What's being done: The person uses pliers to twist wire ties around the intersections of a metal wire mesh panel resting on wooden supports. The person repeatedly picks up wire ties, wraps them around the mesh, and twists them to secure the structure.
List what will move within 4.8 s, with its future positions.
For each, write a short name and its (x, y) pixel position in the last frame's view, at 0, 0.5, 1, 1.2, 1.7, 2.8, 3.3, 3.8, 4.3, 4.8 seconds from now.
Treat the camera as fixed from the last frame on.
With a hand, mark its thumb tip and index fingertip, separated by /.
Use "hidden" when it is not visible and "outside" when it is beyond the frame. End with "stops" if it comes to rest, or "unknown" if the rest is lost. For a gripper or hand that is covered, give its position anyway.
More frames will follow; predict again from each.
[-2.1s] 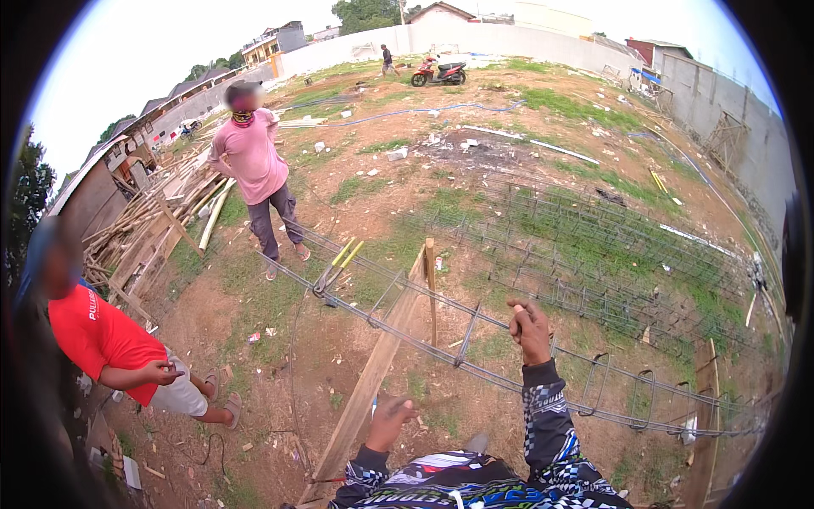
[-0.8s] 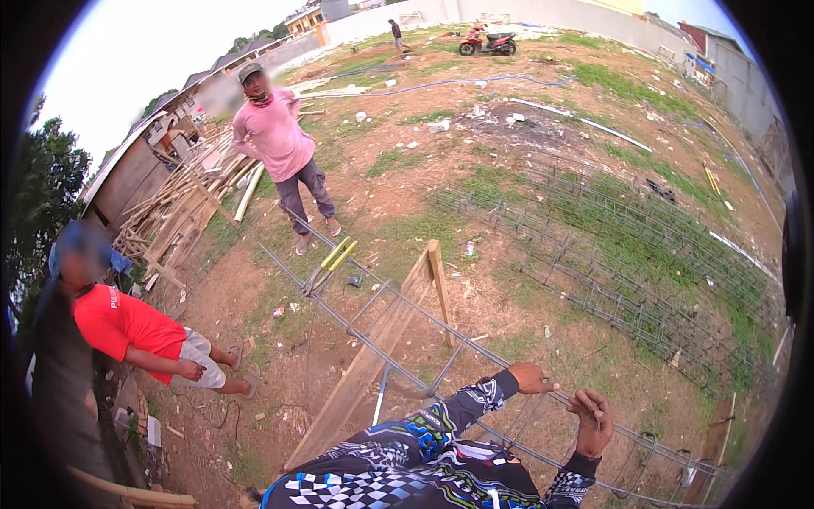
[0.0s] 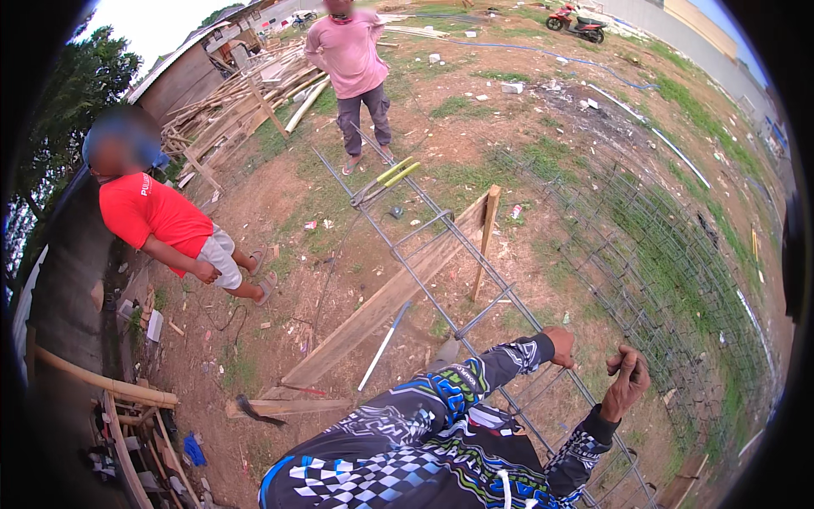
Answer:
length of thin tie wire: (613, 360) (573, 391) (561, 362) (557, 358) (569, 359) (581, 353) (586, 357) (581, 358) stops
left hand: (572, 366)/(556, 350) (582, 352)/(559, 347) (573, 348)/(554, 344) (563, 343)/(551, 342) (563, 352)/(559, 349) (573, 351)/(563, 346) (576, 355)/(568, 346) stops
right hand: (633, 352)/(621, 349) (587, 396)/(567, 399) (557, 372)/(551, 379) (549, 373)/(545, 380) (573, 367)/(567, 373) (607, 345)/(593, 352) (609, 348)/(596, 355) (596, 369)/(608, 361) (571, 369)/(576, 368) (566, 379)/(581, 367)

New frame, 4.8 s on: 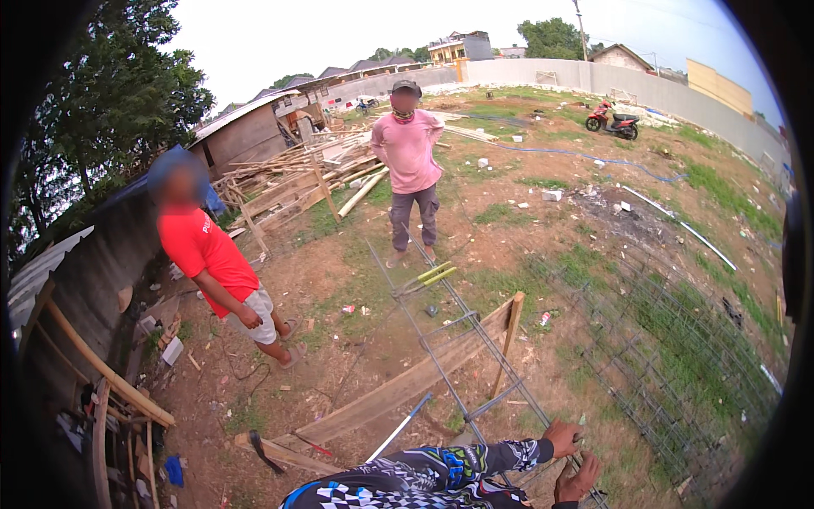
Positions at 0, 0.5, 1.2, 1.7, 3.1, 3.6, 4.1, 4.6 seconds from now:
length of thin tie wire: (579, 450) (572, 452) (562, 454) (575, 445) (573, 451) hidden hidden hidden
left hand: (575, 447)/(572, 441) (573, 446)/(569, 440) (574, 448)/(566, 445) (567, 456)/(570, 446) (584, 447)/(575, 447) (524, 350)/(521, 337) (420, 299)/(417, 279) (430, 310)/(420, 293)
right hand: (568, 467)/(584, 456) (545, 471)/(566, 461) (547, 469)/(553, 458) (582, 441)/(584, 444) (605, 448)/(582, 445) (560, 472)/(551, 477) (553, 470)/(552, 481) (552, 468)/(548, 479)

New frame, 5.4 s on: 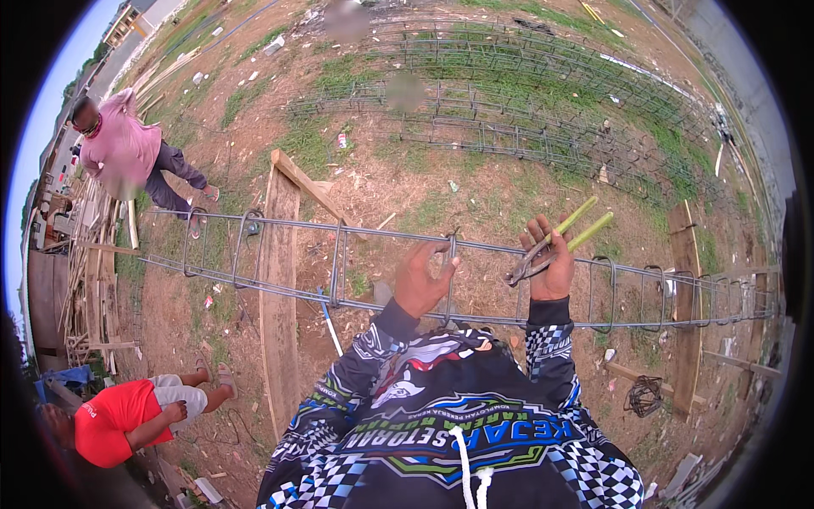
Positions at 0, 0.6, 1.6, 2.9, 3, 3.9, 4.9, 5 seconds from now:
pliers with yellow-green handles: (552, 244) (494, 198) (500, 194) (470, 219) (467, 221) hidden hidden hidden
length of thin tie wire: (453, 239) (458, 231) (465, 223) hidden hidden hidden hidden hidden
left hand: (459, 267)/(452, 243) (462, 247)/(448, 218) (465, 237)/(457, 217) (553, 194)/(528, 171) (552, 221)/(528, 182) (531, 252)/(506, 245) (541, 208)/(507, 220) (541, 218)/(506, 224)
right hand: (554, 230)/(556, 215) (498, 191)/(493, 179) (503, 175)/(496, 176) (455, 209)/(469, 185) (462, 227)/(482, 206) (456, 229)/(457, 200) (455, 236)/(473, 207) (453, 234)/(462, 197)

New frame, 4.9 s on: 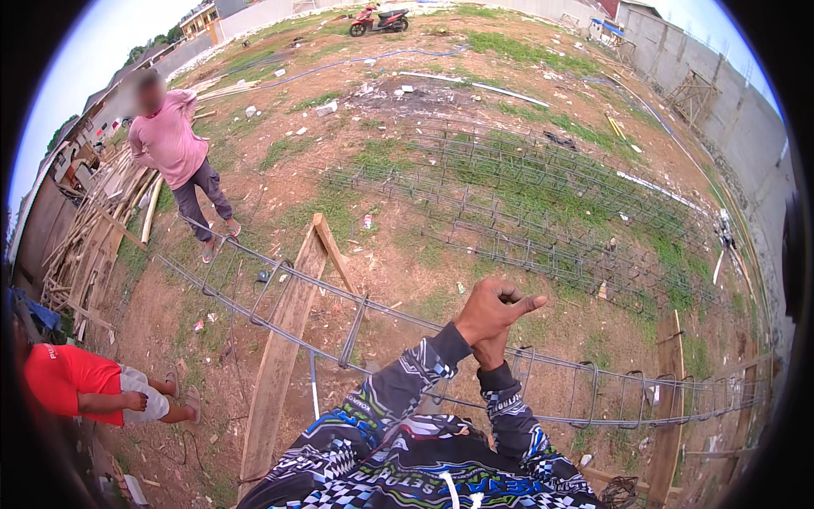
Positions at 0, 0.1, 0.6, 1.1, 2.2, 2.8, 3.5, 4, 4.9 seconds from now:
pliers with yellow-green handles: hidden hidden hidden hidden hidden (484, 324) (510, 311) (502, 302) (504, 311)
length of thin tie wire: hidden hidden hidden hidden hidden hidden (467, 334) (457, 314) (446, 327)
left hand: (541, 309)/(512, 317) (539, 317)/(510, 320) (540, 283)/(518, 280) (535, 291)/(520, 290) (547, 319)/(528, 316) (547, 308)/(531, 288) (479, 331)/(481, 321) (470, 304)/(465, 307) (461, 317)/(462, 321)
right hand: (465, 326)/(484, 305) (463, 324)/(476, 295) (457, 320)/(477, 292) (463, 316)/(475, 283) (472, 321)/(484, 308) (506, 317)/(499, 324) (526, 286)/(516, 293) (506, 294)/(530, 266) (525, 287)/(520, 282)

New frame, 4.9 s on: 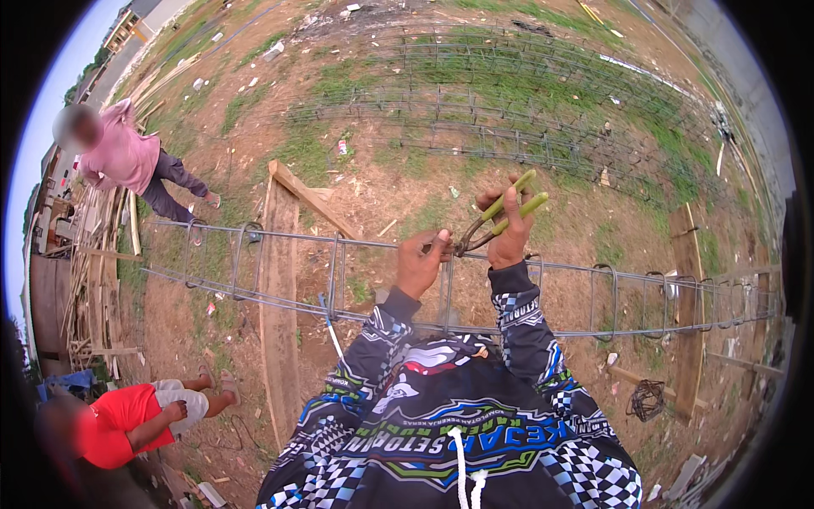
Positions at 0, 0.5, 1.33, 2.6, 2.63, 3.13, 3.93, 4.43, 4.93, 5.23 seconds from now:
pliers with yellow-green handles: (495, 219) (486, 214) (500, 212) (402, 193) (418, 184) (577, 260) (322, 376) (297, 375) (276, 373) (276, 373)
length of thin tie wire: (432, 246) (440, 244) (452, 252) (393, 275) (387, 270) (366, 300) (303, 458) (299, 474) (266, 405) (312, 362)
left hand: (446, 232)/(450, 235) (451, 233)/(452, 236) (460, 245)/(461, 243) (394, 258)/(405, 253) (382, 253)/(396, 249) (353, 288)/(370, 288) (294, 448)/(305, 439) (288, 467)/(298, 459) (250, 403)/(267, 393) (291, 355)/(305, 344)
right hand: (515, 186)/(508, 181) (526, 155)/(512, 175) (546, 168)/(523, 175) (388, 170)/(382, 148) (407, 157)/(399, 128) (572, 244)/(569, 227) (320, 384)/(325, 372) (262, 367)/(262, 357) (282, 394)/(276, 383) (337, 371)/(331, 361)

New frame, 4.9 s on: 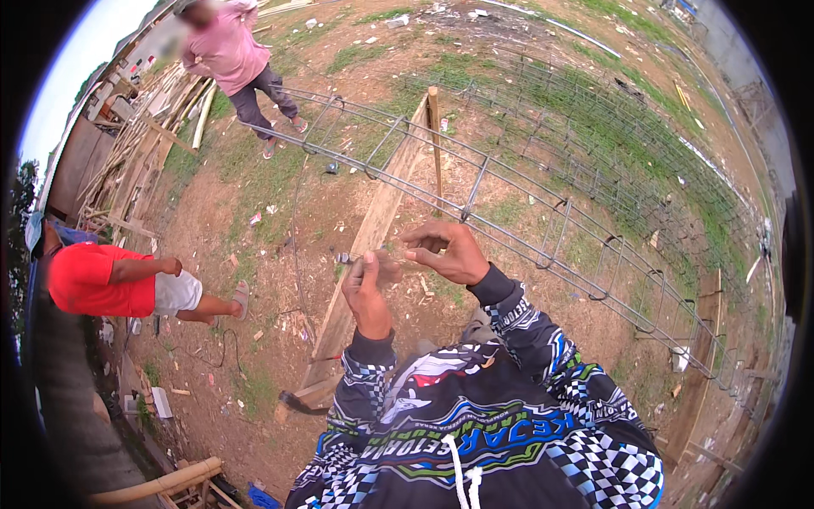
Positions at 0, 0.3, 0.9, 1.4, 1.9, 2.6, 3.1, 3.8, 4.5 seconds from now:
length of thin tie wire: (379, 265) (451, 238) (528, 226) (572, 231) (569, 212) (562, 206) (557, 214) stops
left hand: (364, 254)/(384, 254) (437, 221)/(447, 222) (501, 190)/(506, 193) (560, 196)/(566, 187) (565, 205)/(561, 203) (554, 200)/(552, 196) (544, 206)/(547, 202) (547, 212)/(547, 213) (560, 208)/(562, 201)
right hand: (411, 255)/(407, 243) (471, 255)/(466, 245) (538, 233)/(540, 226) (587, 236)/(581, 238) (575, 220)/(574, 225) (562, 213)/(563, 213) (565, 213)/(566, 212) (561, 212)/(564, 212) (558, 226)/(559, 220)

